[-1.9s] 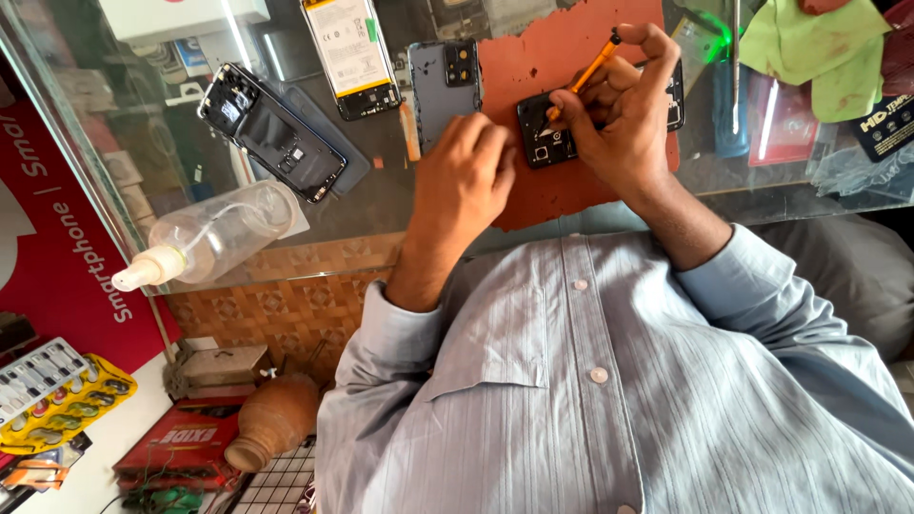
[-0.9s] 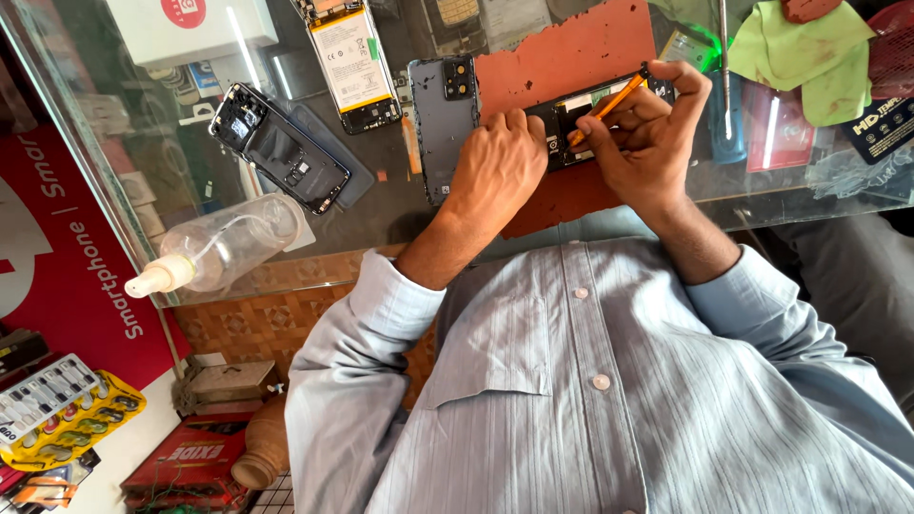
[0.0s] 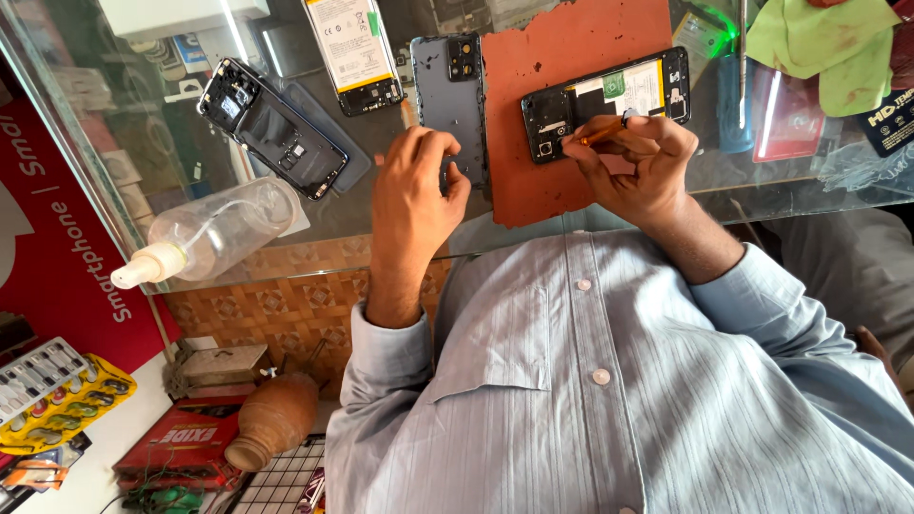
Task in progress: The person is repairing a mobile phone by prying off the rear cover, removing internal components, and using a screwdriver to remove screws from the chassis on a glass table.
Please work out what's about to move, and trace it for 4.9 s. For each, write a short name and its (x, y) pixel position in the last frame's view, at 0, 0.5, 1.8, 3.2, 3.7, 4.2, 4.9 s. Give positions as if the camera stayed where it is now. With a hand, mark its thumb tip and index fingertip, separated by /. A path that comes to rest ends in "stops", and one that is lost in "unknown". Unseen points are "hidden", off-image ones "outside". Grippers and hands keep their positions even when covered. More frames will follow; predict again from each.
orange precision screwdriver: (606, 133) (634, 94) (568, 101) (580, 121) (574, 130) (634, 73) (634, 73)
left hand: (450, 167)/(450, 150) (542, 170)/(542, 162) (463, 149)/(446, 143) (549, 168)/(497, 76) (544, 163)/(512, 93) (534, 149)/(529, 147) (529, 153)/(517, 146)
right hand: (577, 144)/(633, 124) (610, 106)/(684, 74) (552, 113)/(596, 90) (571, 132)/(609, 95) (564, 144)/(604, 106) (608, 94)/(688, 39) (605, 94)/(685, 41)

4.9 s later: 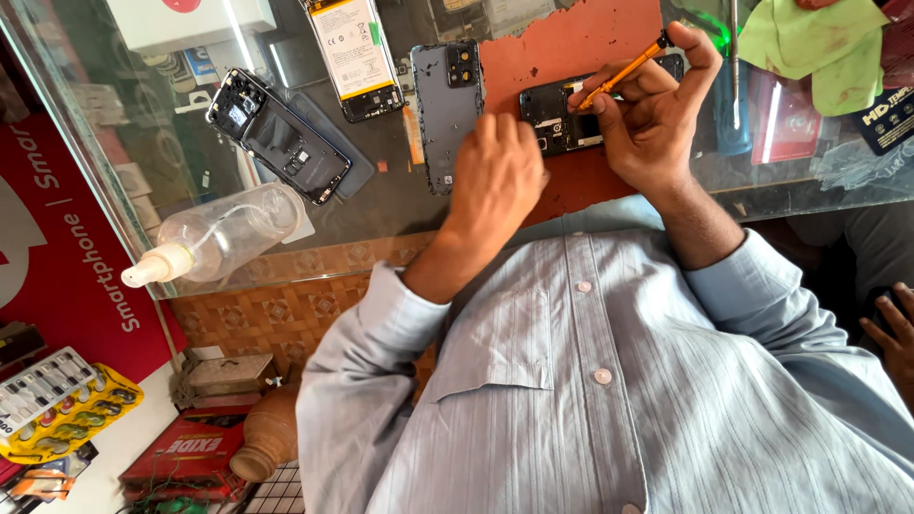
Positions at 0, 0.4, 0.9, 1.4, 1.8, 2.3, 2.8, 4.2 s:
orange precision screwdriver: (623, 73) (568, 77) (553, 105) (517, 179) (728, 28) (714, 4) (839, 35) (736, 151)
opened black phone with exposed battery: (601, 107) (601, 107) (601, 107) (604, 106) (616, 118) (620, 122) (632, 112) (580, 109)
left hand: (524, 155)/(513, 147) (446, 149)/(439, 146) (527, 165)/(483, 91) (530, 152)/(510, 78) (564, 153)/(538, 112) (590, 197)/(541, 105) (505, 126)/(497, 88) (586, 167)/(578, 100)
right hand: (596, 94)/(670, 40) (550, 105)/(597, 57) (527, 113)/(545, 87) (549, 155)/(530, 130) (704, 63)/(693, 65) (699, 25)/(700, 50) (774, 63)/(778, 52) (690, 131)/(700, 120)

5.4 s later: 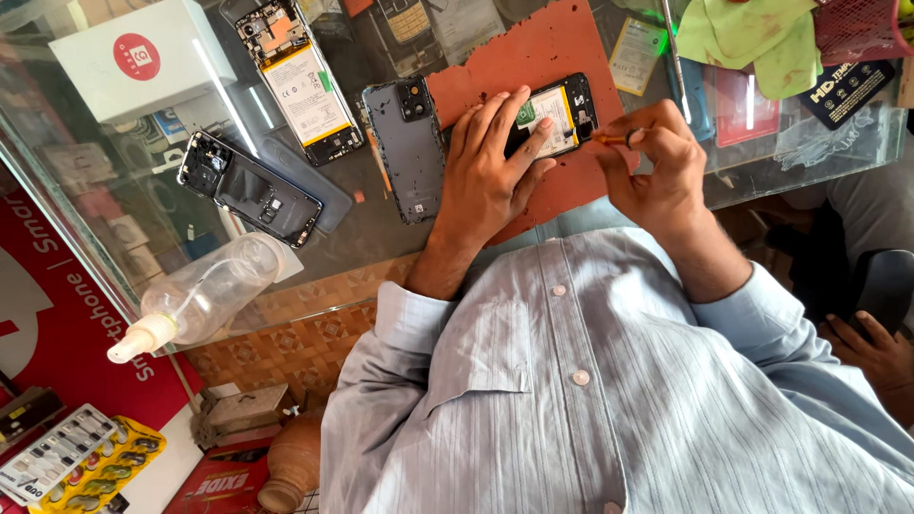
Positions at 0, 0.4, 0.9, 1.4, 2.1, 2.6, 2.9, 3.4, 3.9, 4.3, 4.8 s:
orange precision screwdriver: (614, 138) (607, 145) (608, 144) (611, 141) (616, 138) (615, 147) (651, 130) (646, 127) (616, 146) (615, 132) (615, 131)
left hand: (553, 162)/(551, 120) (552, 161)/(551, 121) (552, 161)/(553, 119) (559, 160)/(552, 118) (579, 149)/(572, 130) (586, 155)/(580, 143) (576, 134)/(569, 133) (544, 135)/(537, 134) (413, 167)/(399, 156) (468, 167)/(464, 151) (566, 160)/(590, 134)
right hand: (592, 147)/(634, 136) (595, 150)/(613, 125) (593, 145)/(616, 124) (596, 144)/(619, 124) (607, 147)/(625, 129) (617, 164)/(648, 118) (638, 145)/(693, 101) (626, 140)/(679, 114) (608, 147)/(624, 140) (605, 142)/(634, 121) (610, 140)/(633, 110)

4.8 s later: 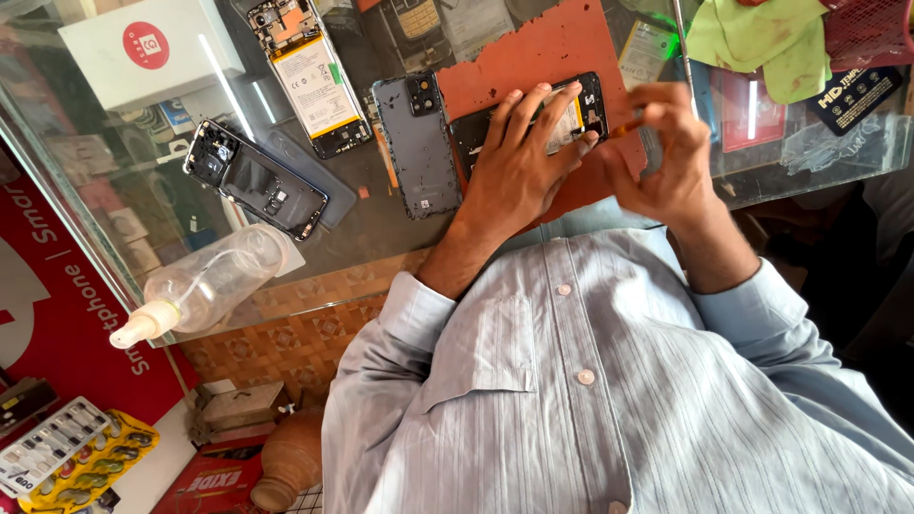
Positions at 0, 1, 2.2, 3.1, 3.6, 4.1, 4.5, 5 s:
orange precision screwdriver: (626, 128) (624, 138) (685, 90) (686, 88) (653, 89) (628, 99) stops
left hand: (574, 158)/(598, 132) (583, 150)/(586, 132) (588, 133)/(580, 131) (590, 129)/(583, 128) (485, 140)/(469, 145) (424, 166)/(410, 166) (433, 167)/(429, 156) (578, 160)/(584, 124)
right hand: (619, 138)/(646, 106) (622, 132)/(649, 109) (661, 99)/(742, 61) (661, 98)/(746, 55) (630, 104)/(692, 70) (601, 112)/(645, 88) (609, 110)/(649, 82) (611, 114)/(646, 78)

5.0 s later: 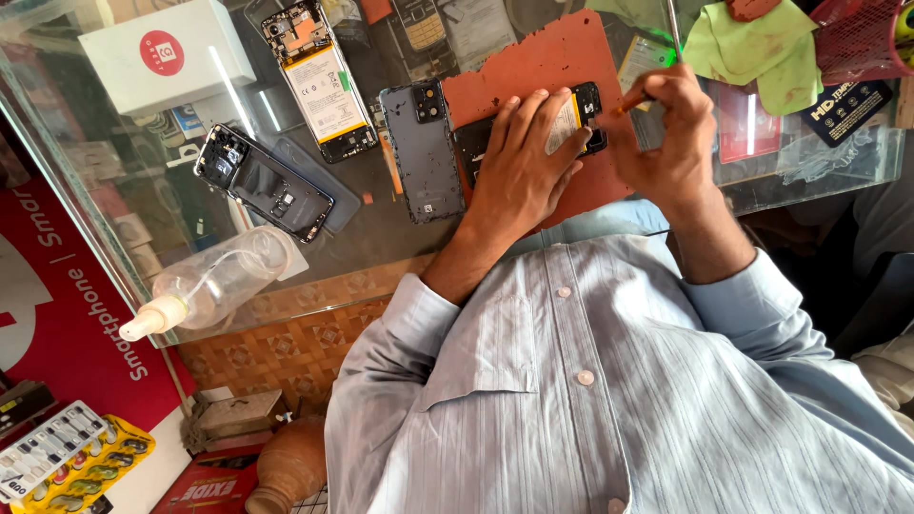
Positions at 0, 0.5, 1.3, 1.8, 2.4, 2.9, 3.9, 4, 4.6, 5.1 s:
orange precision screwdriver: (631, 101) (627, 114) (638, 104) (687, 93) (705, 88) (705, 85) (671, 66) (660, 54) (654, 51) (663, 56)
left hand: (579, 162)/(585, 127) (581, 159)/(584, 129) (584, 155)/(587, 125) (599, 120)/(595, 121) (591, 110)/(582, 100) (590, 107)/(582, 101) (582, 156)/(589, 113) (583, 154)/(587, 114) (593, 131)/(590, 128) (590, 119)/(587, 109)
right hand: (612, 117)/(647, 80) (620, 120)/(644, 98) (623, 110)/(670, 77) (660, 105)/(730, 69) (677, 97)/(757, 61) (679, 94)/(757, 59) (639, 90)/(717, 41) (633, 81)/(700, 21) (637, 66)/(688, 9) (643, 83)/(700, 13)

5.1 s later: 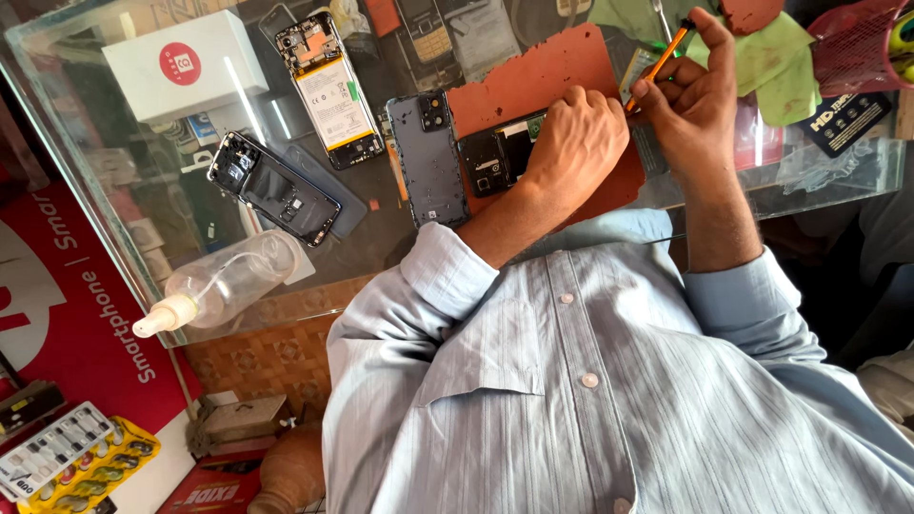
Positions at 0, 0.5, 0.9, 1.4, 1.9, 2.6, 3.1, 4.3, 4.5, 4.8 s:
orange precision screwdriver: (660, 64) (662, 62) (663, 64) (665, 73) (613, 94) (599, 103) (611, 101) (620, 102) (660, 83) (676, 86)
left hand: (589, 124)/(586, 114) (587, 120)/(585, 112) (591, 121)/(585, 116) (514, 130)/(500, 129) (417, 169)/(398, 166) (502, 168)/(497, 146) (572, 164)/(583, 127) (574, 161)/(577, 130) (577, 134)/(575, 122) (583, 113)/(580, 103)
right hand: (641, 90)/(696, 23) (640, 85)/(703, 20) (641, 81)/(709, 20) (636, 93)/(713, 56) (603, 110)/(640, 81) (597, 114)/(621, 83) (603, 107)/(629, 74) (616, 106)/(646, 72) (640, 94)/(696, 56) (652, 96)/(716, 50)

